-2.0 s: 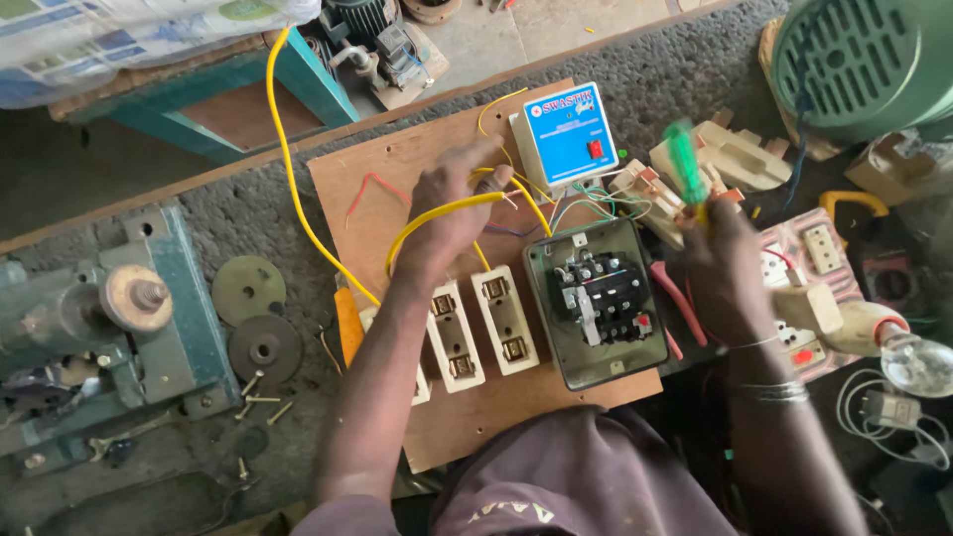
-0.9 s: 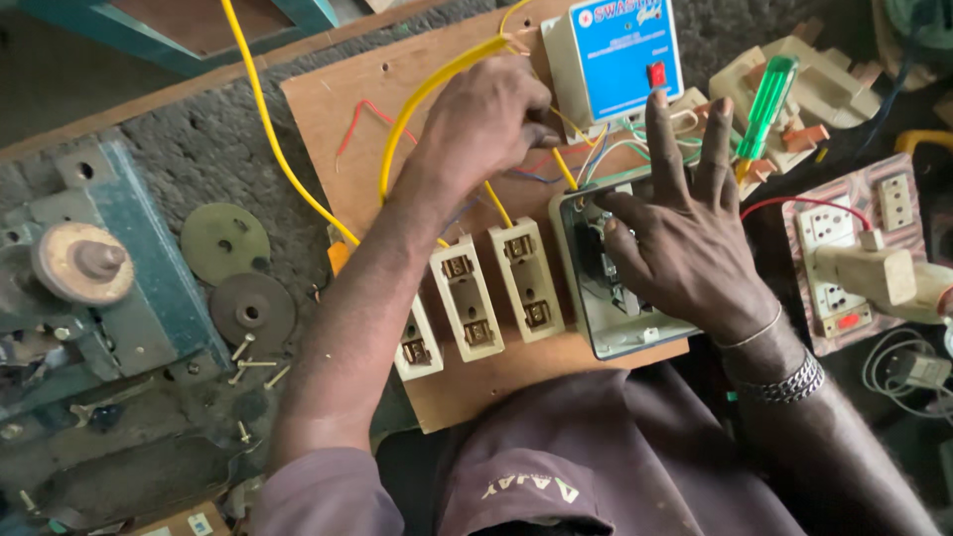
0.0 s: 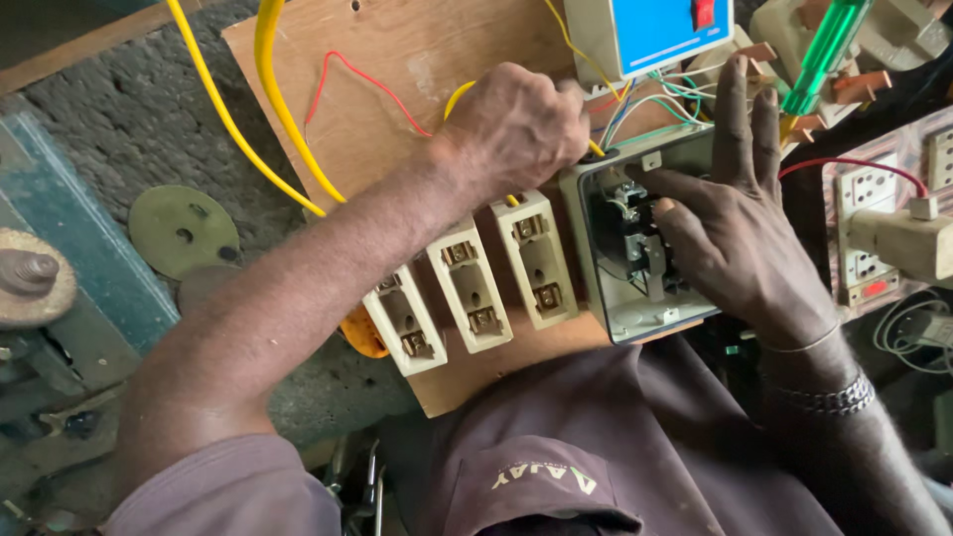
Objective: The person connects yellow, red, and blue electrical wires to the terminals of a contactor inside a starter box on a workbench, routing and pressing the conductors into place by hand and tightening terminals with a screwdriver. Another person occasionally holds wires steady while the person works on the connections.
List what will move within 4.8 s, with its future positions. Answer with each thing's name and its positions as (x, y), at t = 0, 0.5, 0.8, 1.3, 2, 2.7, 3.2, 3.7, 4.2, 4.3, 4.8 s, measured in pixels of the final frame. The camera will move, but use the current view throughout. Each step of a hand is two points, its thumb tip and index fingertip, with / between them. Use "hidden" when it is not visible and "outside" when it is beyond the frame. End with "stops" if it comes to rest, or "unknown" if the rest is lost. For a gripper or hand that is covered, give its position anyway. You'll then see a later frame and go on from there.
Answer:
short thick yellow wire: (465, 89) (474, 98) (467, 98) (481, 91) (516, 89) (515, 82) (518, 85) (531, 83) stops
left hand: (562, 122)/(538, 130) (559, 147)/(545, 145) (557, 137)/(544, 142) (549, 142)/(547, 142) (666, 248)/(606, 178) (650, 198)/(611, 187) (646, 191)/(590, 178) (649, 193)/(620, 204) (738, 214)/(647, 196) (754, 222)/(658, 191) (742, 251)/(611, 213)
right hand: (661, 209)/(641, 169) (663, 222)/(638, 176) (653, 223)/(626, 172) (647, 224)/(622, 179) (665, 209)/(625, 184) (680, 189)/(620, 183) (671, 198)/(620, 214) (685, 184)/(612, 172) (709, 172)/(620, 181) (714, 175)/(622, 183) (695, 192)/(627, 184)

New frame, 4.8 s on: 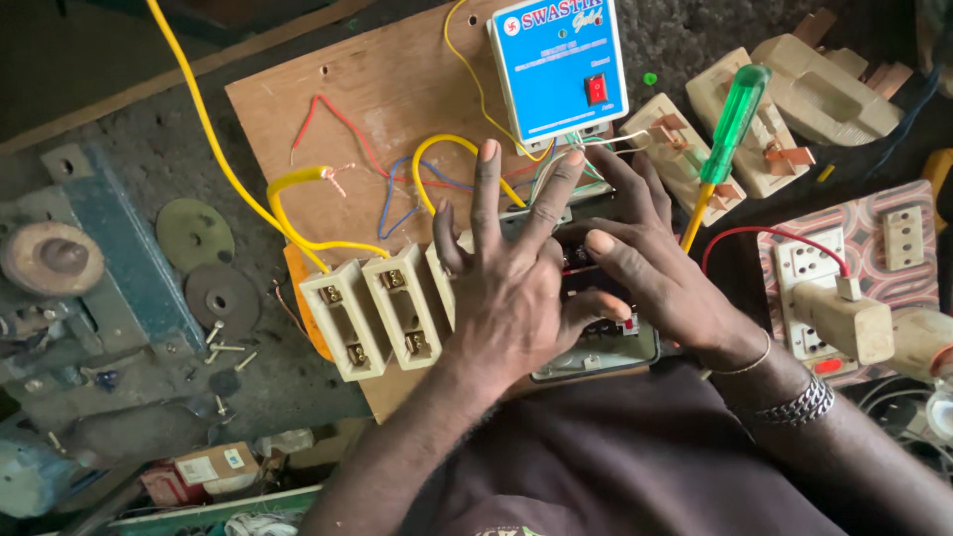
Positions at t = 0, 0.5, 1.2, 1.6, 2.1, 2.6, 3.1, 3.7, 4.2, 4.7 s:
short thick yellow wire: (459, 141) (447, 138) (457, 137) (529, 199) (441, 147) (527, 202) (525, 205) (524, 206) (438, 152) (445, 156)
left hand: (635, 309)/(544, 258) (546, 262)/(545, 251) (532, 234)/(537, 214) (510, 190)/(524, 172) (525, 214)/(527, 179) (509, 193)/(545, 157) (516, 196)/(519, 183) (512, 204)/(543, 167) (538, 240)/(540, 200) (538, 230)/(542, 236)
right hand: (595, 248)/(557, 233) (549, 253)/(562, 237) (560, 256)/(576, 238) (570, 259)/(581, 247) (556, 255)/(572, 236) (575, 260)/(584, 247) (567, 254)/(583, 243) (576, 249)/(595, 248) (577, 250)/(592, 238) (599, 245)/(589, 237)

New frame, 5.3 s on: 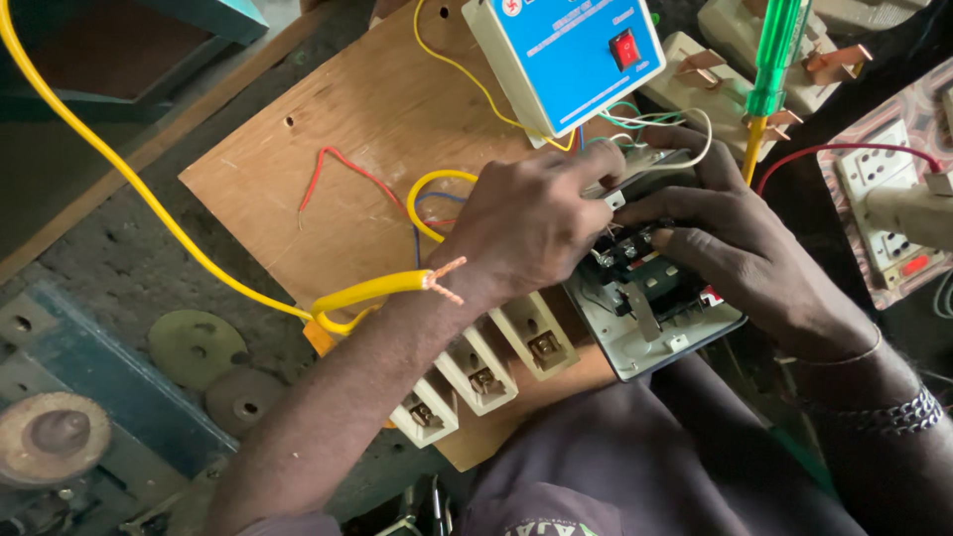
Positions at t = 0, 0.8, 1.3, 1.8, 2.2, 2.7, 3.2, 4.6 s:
left hand: (592, 215)/(583, 225) (581, 231)/(591, 230) (589, 221)/(598, 222) (583, 220)/(598, 224) (599, 237)/(600, 226) (592, 240)/(598, 222) (594, 240)/(584, 231) (597, 233)/(583, 227)
right hand: (661, 245)/(630, 224) (628, 245)/(630, 224) (639, 239)/(633, 232) (627, 244)/(632, 228) (656, 247)/(635, 233) (663, 252)/(627, 223) stops

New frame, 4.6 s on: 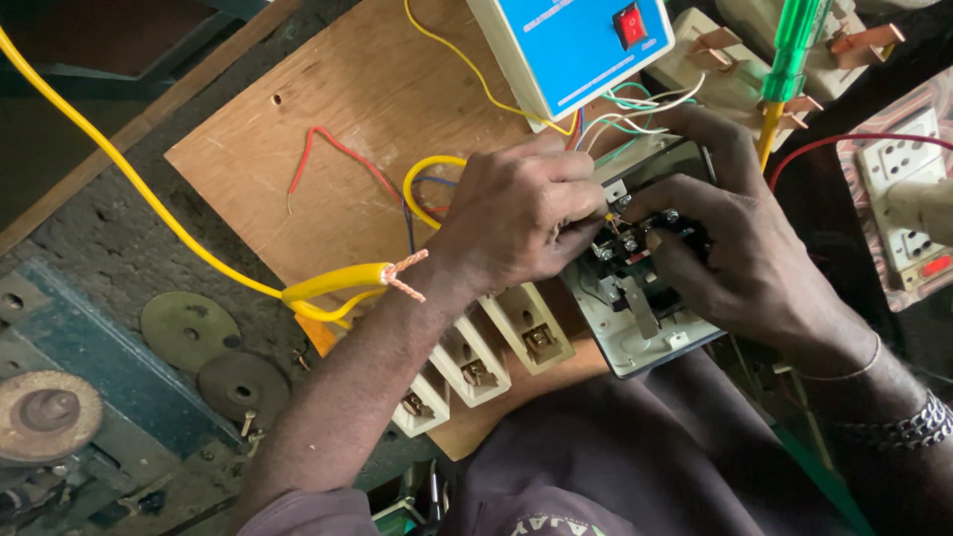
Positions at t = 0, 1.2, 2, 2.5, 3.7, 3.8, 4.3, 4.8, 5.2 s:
short thick yellow wire: (438, 161) (443, 155) (446, 154) (540, 188) (550, 187) (550, 186) (550, 189) (550, 189) (527, 177)
left hand: (597, 223)/(582, 217) (603, 238)/(594, 221) (606, 229)/(598, 215) (508, 159)/(521, 170) (522, 169)/(564, 144) (522, 171)/(565, 144) (537, 169)/(556, 156) (540, 182)/(547, 165) (525, 85)/(480, 66)
right hand: (666, 252)/(637, 216) (658, 236)/(623, 213) (655, 262)/(627, 217) (614, 236)/(616, 221) (660, 243)/(627, 215) (662, 249)/(623, 214) (626, 283)/(605, 218) (580, 304)/(613, 219) (658, 227)/(662, 200)

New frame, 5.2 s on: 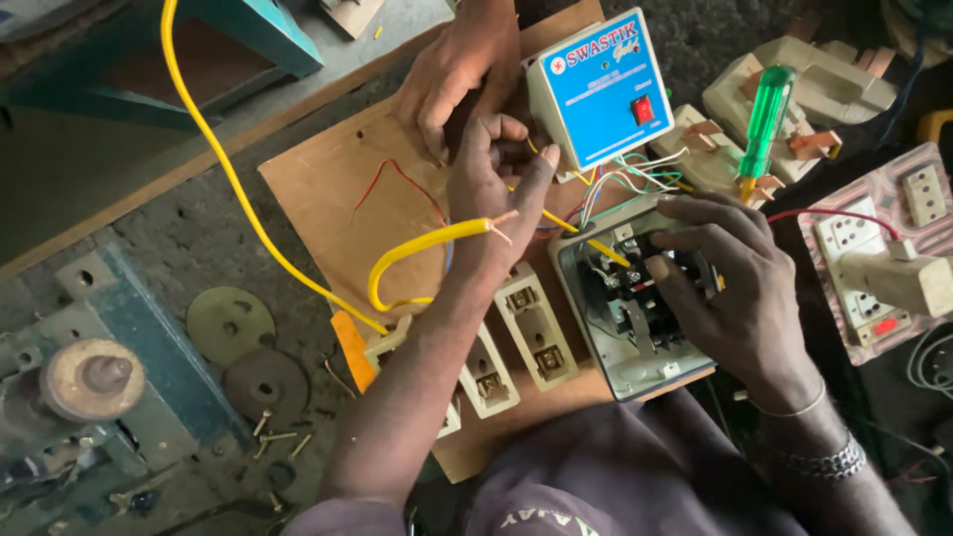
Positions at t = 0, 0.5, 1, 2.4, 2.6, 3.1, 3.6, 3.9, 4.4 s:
short thick yellow wire: (551, 217) (542, 206) (511, 191) (523, 211) stops
thin red wire: (423, 191) (423, 191) (423, 191) (423, 191) (423, 191) (436, 121) (644, 291) (610, 298) (644, 313)
left hand: (556, 146)/(523, 129) (526, 179)/(529, 167) (526, 235)/(525, 226) (313, 146)/(307, 144) (390, 143)/(356, 141) (366, 80)/(370, 66) (630, 314)/(640, 301) (600, 327)/(606, 315) (663, 332)/(655, 320)
right hand: (657, 265)/(661, 242) (710, 270)/(705, 255) (693, 257)/(684, 249) (676, 270)/(669, 249) (672, 273)/(667, 249) (669, 277)/(665, 248) (699, 340)/(768, 228) (673, 283)/(684, 269) (675, 303)/(695, 299)

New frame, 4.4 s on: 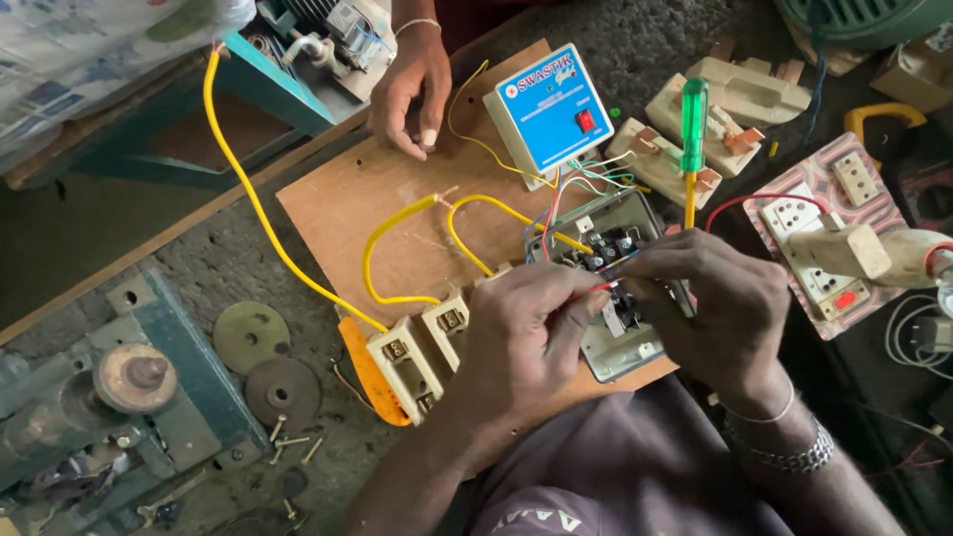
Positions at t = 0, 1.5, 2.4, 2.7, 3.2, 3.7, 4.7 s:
thin red wire: (603, 286) (572, 326) (593, 224) (641, 101) (512, 154) (491, 179) (626, 142)
thin blue wire: (529, 241) (529, 241) (529, 241) (529, 241) (533, 235) (438, 172) (417, 183)
left hand: (607, 288)/(601, 280) (609, 332)/(606, 332) (596, 254)/(589, 206) (599, 285)/(569, 256) (546, 243)/(546, 241) (377, 192)/(386, 180) (620, 278)/(620, 217)
right hand: (625, 272)/(637, 264) (648, 317)/(634, 314) (540, 279)/(537, 257) (605, 135)/(603, 125) (512, 195)/(515, 180) (609, 234)/(604, 217) (697, 146)/(728, 122)

